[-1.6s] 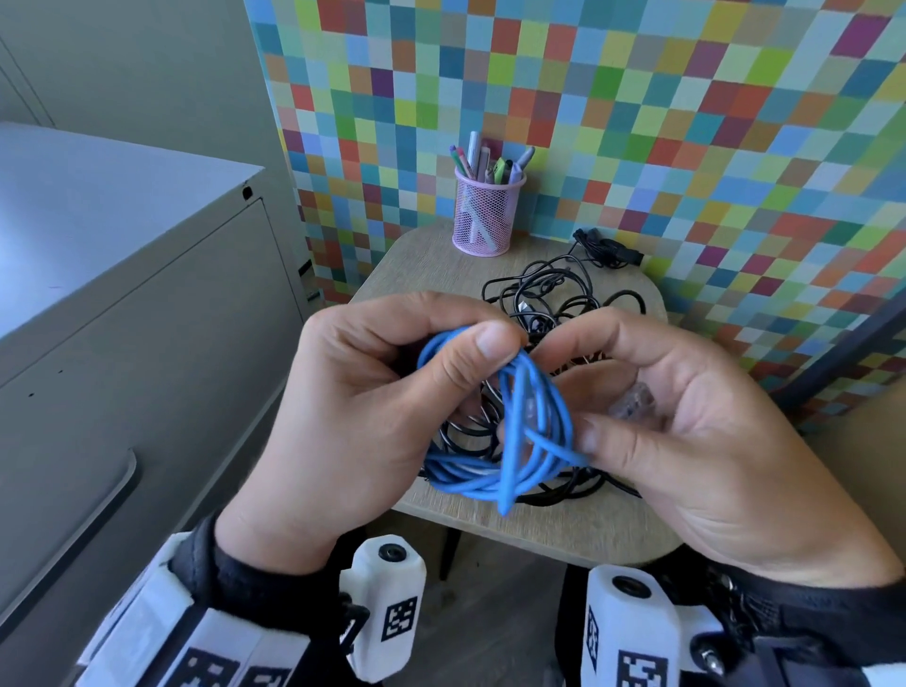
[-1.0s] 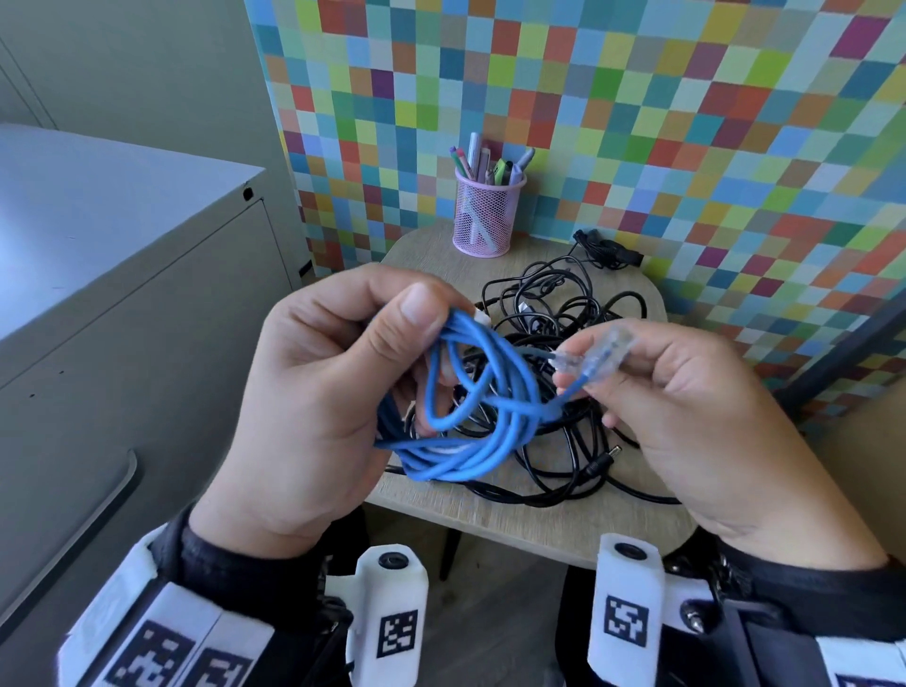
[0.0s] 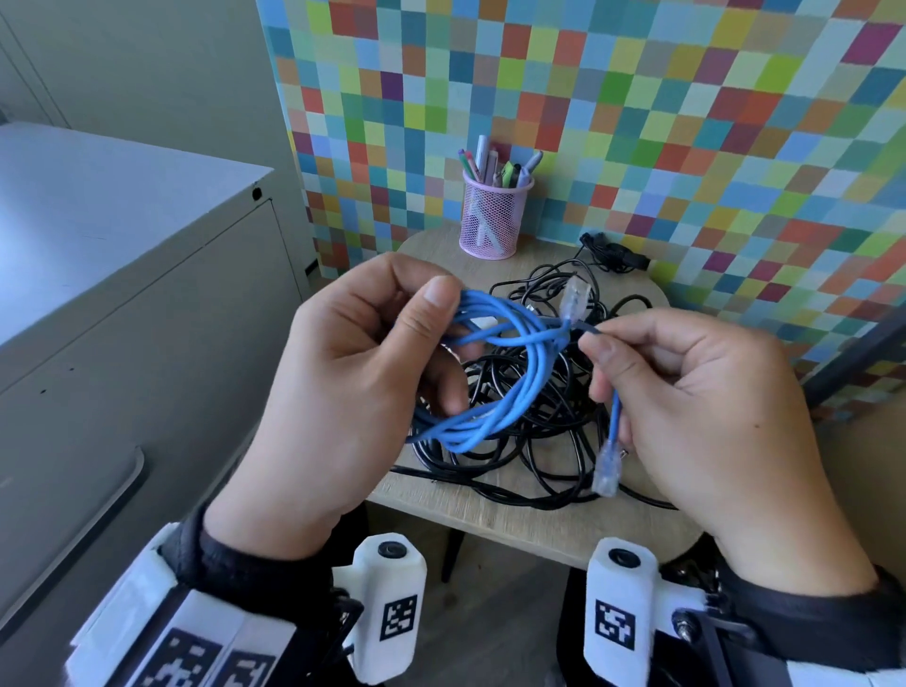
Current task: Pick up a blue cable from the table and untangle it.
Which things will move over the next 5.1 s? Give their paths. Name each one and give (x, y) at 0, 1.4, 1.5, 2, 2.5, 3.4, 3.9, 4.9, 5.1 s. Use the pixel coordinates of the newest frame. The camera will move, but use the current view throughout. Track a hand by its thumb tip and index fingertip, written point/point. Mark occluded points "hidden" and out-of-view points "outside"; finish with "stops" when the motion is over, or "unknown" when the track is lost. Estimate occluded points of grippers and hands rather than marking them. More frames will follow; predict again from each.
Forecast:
blue ethernet cable: (524, 371) (536, 341) (539, 344) (558, 355) (538, 340) (539, 359) (504, 363) (484, 317) (565, 225)
left hand: (446, 291)/(464, 309) (488, 338)/(497, 317) (489, 338)/(496, 319) (511, 358)/(521, 339) (519, 395)/(510, 370) (506, 379)/(508, 381) (473, 340)/(482, 359) (445, 326)/(455, 320) (438, 332)/(446, 336)
right hand: (594, 341)/(585, 364) (587, 356)/(602, 351) (584, 359)/(610, 360) (538, 383)/(583, 332) (536, 370)/(560, 300) (528, 389)/(529, 319) (522, 381)/(516, 279) (527, 329)/(508, 274) (614, 210)/(595, 170)

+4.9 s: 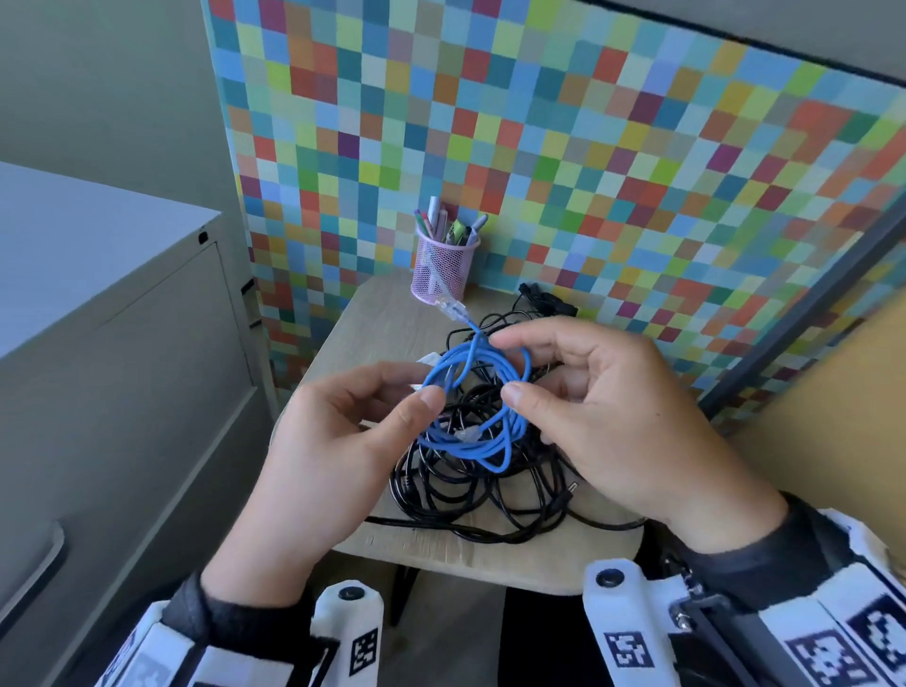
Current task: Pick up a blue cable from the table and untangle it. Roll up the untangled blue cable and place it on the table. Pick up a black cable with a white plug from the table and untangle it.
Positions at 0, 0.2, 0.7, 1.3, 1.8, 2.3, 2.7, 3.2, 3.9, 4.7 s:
blue ethernet cable: (478, 385) (531, 302) (522, 285) (495, 305) stops
black cable with white plug: (429, 363) (429, 363) (429, 363) (429, 363) (429, 363) (429, 363) (429, 363) (429, 363) (430, 378) (403, 317)
tangled pile of black cables: (478, 482) (478, 482) (478, 482) (478, 482) (478, 482) (477, 443) (481, 425) (489, 426) (485, 431) (477, 437)
left hand: (441, 392)/(447, 384) (426, 392)/(433, 395) (448, 437)/(439, 440) (425, 445)/(437, 446) (441, 440)/(421, 423) (386, 397)/(385, 414) (345, 384)/(349, 394) (381, 367)/(414, 424) (459, 382)/(459, 361) (396, 355)/(429, 322)
right hand: (506, 390)/(491, 345) (564, 286)/(549, 255) (539, 277)/(537, 273) (542, 249)/(538, 249) (561, 448)/(537, 405) (515, 529)/(503, 438) (541, 470)/(543, 415) (534, 443)/(534, 387) (534, 438)/(532, 390) (562, 412)/(562, 375)

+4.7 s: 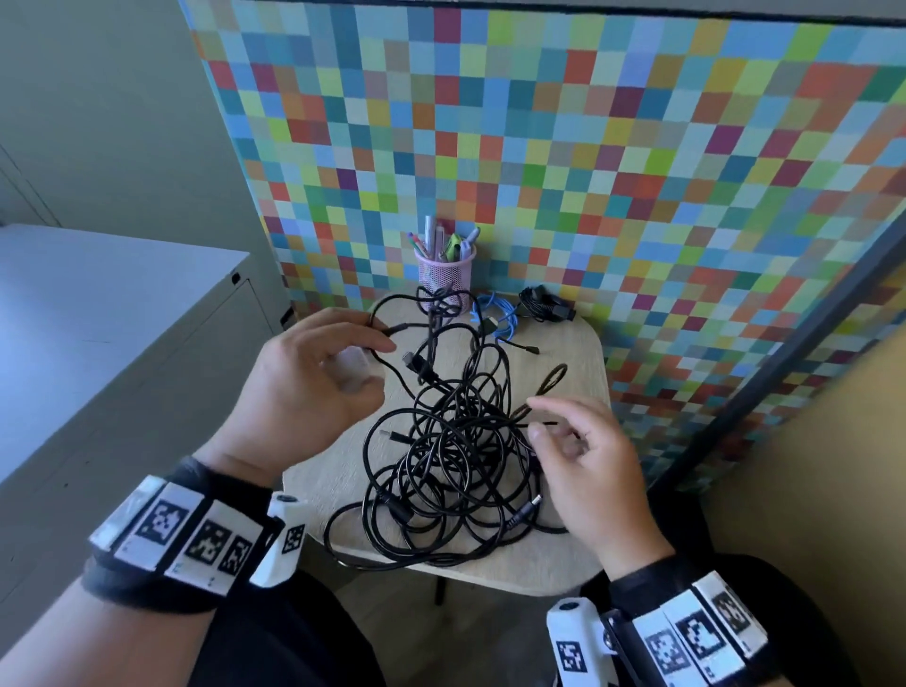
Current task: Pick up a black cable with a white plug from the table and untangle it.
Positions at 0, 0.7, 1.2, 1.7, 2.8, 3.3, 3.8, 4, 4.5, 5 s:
black cable with white plug: (371, 354) (360, 365) (372, 385) (299, 307) (381, 419) (367, 406) (409, 404) (408, 405) (445, 418) (460, 401)
tangled pile of black cables: (453, 453) (459, 459) (433, 475) (436, 478) (437, 507) stops
left hand: (370, 387)/(391, 358) (358, 393)/(386, 316) (399, 386)/(352, 420) (283, 287)/(298, 318) (383, 328)/(409, 347) (360, 310)/(362, 334) (393, 344)/(385, 343) (420, 353)/(414, 342) (461, 375)/(472, 371) (456, 384)/(425, 421)
right hand: (534, 427)/(530, 393) (533, 382)/(518, 364) (475, 448)/(457, 441) (479, 446)/(465, 435) (507, 389)/(486, 366) (535, 373)/(531, 363) (499, 420)/(508, 360) (476, 432)/(475, 370) (473, 411)/(477, 407) (498, 352)/(481, 345)

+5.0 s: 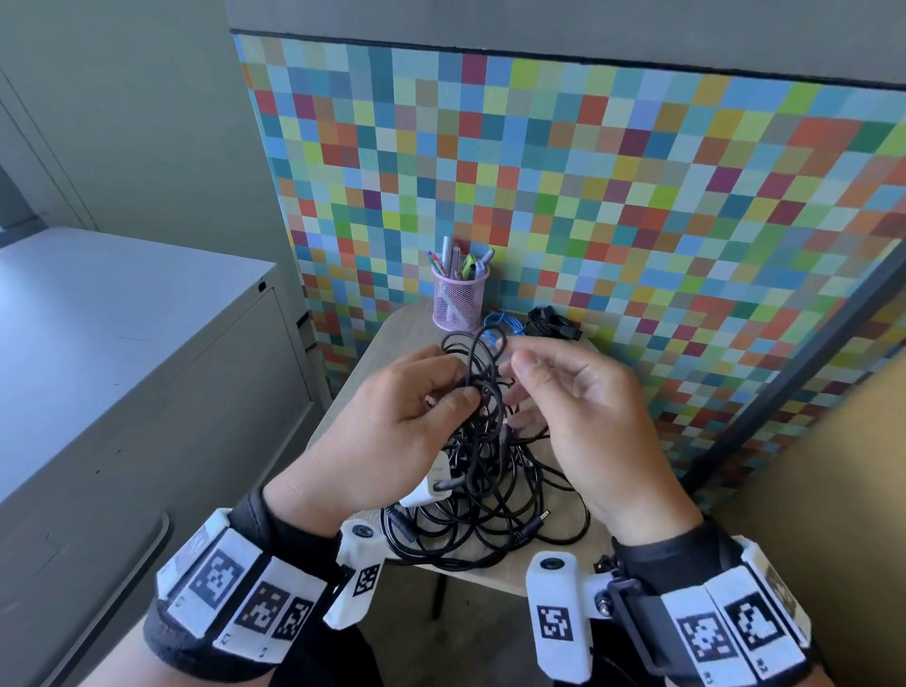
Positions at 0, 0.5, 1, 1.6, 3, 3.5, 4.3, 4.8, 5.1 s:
black cable with white plug: (478, 404) (437, 392) (409, 377) (425, 360) (447, 393) (448, 397) (446, 393) (442, 387) (451, 393)
left hand: (474, 390)/(445, 422) (436, 350)/(438, 376) (397, 338)/(402, 364) (415, 346)/(412, 372) (430, 376)/(448, 367) (427, 385)/(469, 365) (405, 328)/(407, 331) (404, 282)/(407, 310) (384, 315)/(423, 319)
right hand: (513, 362)/(498, 355) (531, 332)/(532, 352) (590, 336)/(587, 353) (544, 331)/(519, 335) (518, 385)/(506, 373) (516, 391)/(470, 333) (520, 379)/(506, 397) (498, 396)/(494, 403) (519, 389)/(510, 391)

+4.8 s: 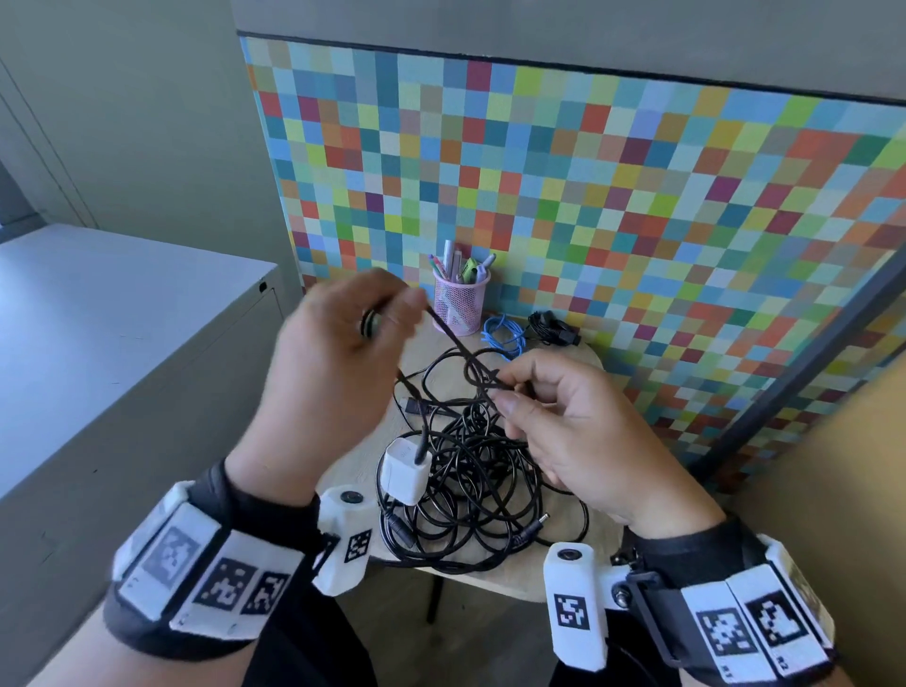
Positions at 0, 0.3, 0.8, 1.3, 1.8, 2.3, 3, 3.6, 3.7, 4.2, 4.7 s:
black cable with white plug: (446, 390) (454, 396) (470, 431) (456, 397) (462, 397) (460, 403) (458, 423) (442, 393) (443, 391) (447, 398) (448, 391)
left hand: (409, 285)/(412, 313) (389, 318)/(428, 322) (486, 380)/(494, 376) (299, 265)/(316, 274) (372, 386)/(334, 417) (409, 377)/(395, 336) (426, 387)/(448, 385) (411, 368)/(478, 349) (410, 369)/(485, 352) (374, 333)/(445, 321) (392, 349)/(421, 349)
right hand: (500, 399)/(497, 406) (521, 392)/(512, 395) (502, 398)/(493, 396) (550, 383)/(540, 378) (572, 353)/(560, 361) (559, 353)/(546, 359) (530, 370)/(521, 375) (528, 363)/(512, 331) (515, 372)/(508, 332) (570, 383)/(542, 350) (552, 350)/(531, 379)

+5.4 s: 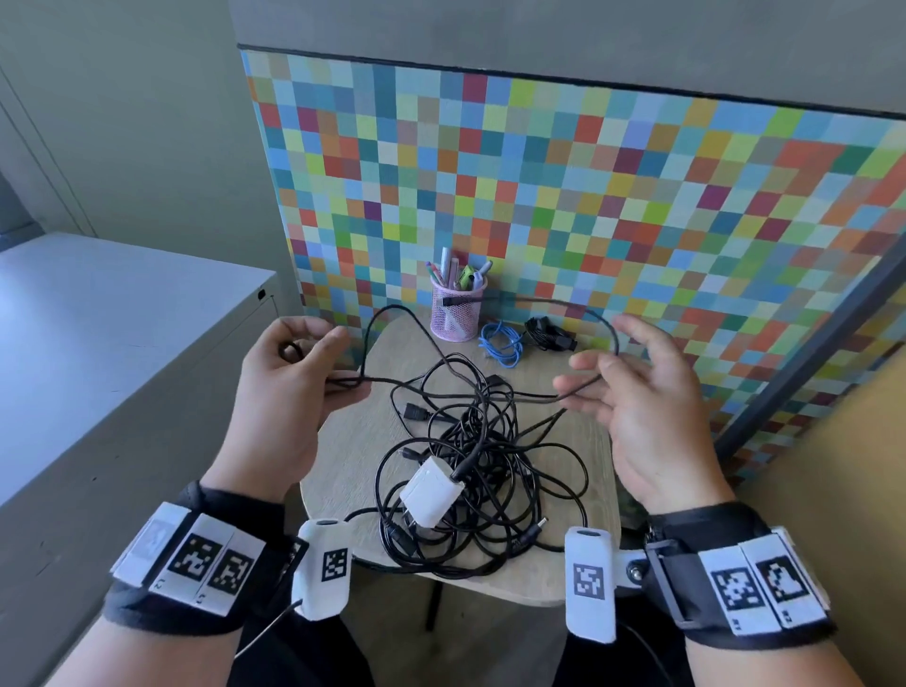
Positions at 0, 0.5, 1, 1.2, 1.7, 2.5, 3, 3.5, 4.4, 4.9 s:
black cable with white plug: (460, 397) (457, 396) (472, 417) (463, 424) (453, 394) (479, 394) (490, 366) (493, 398) (467, 447) (465, 493)
left hand: (343, 333)/(334, 338) (393, 352)/(367, 305) (474, 386)/(446, 318) (429, 351)/(459, 349) (431, 340)/(459, 358) (382, 386)/(363, 408) (302, 296)/(307, 357) (339, 331)/(374, 344) (491, 452)/(509, 426) (503, 410)/(503, 437)
right hand: (605, 358)/(606, 321) (502, 418)/(492, 428) (464, 424)/(469, 449) (475, 424)/(471, 441) (507, 373)/(494, 371) (597, 311)/(581, 306) (614, 333)/(609, 368) (522, 414)/(524, 413) (486, 433)/(481, 430) (490, 388)/(485, 379)

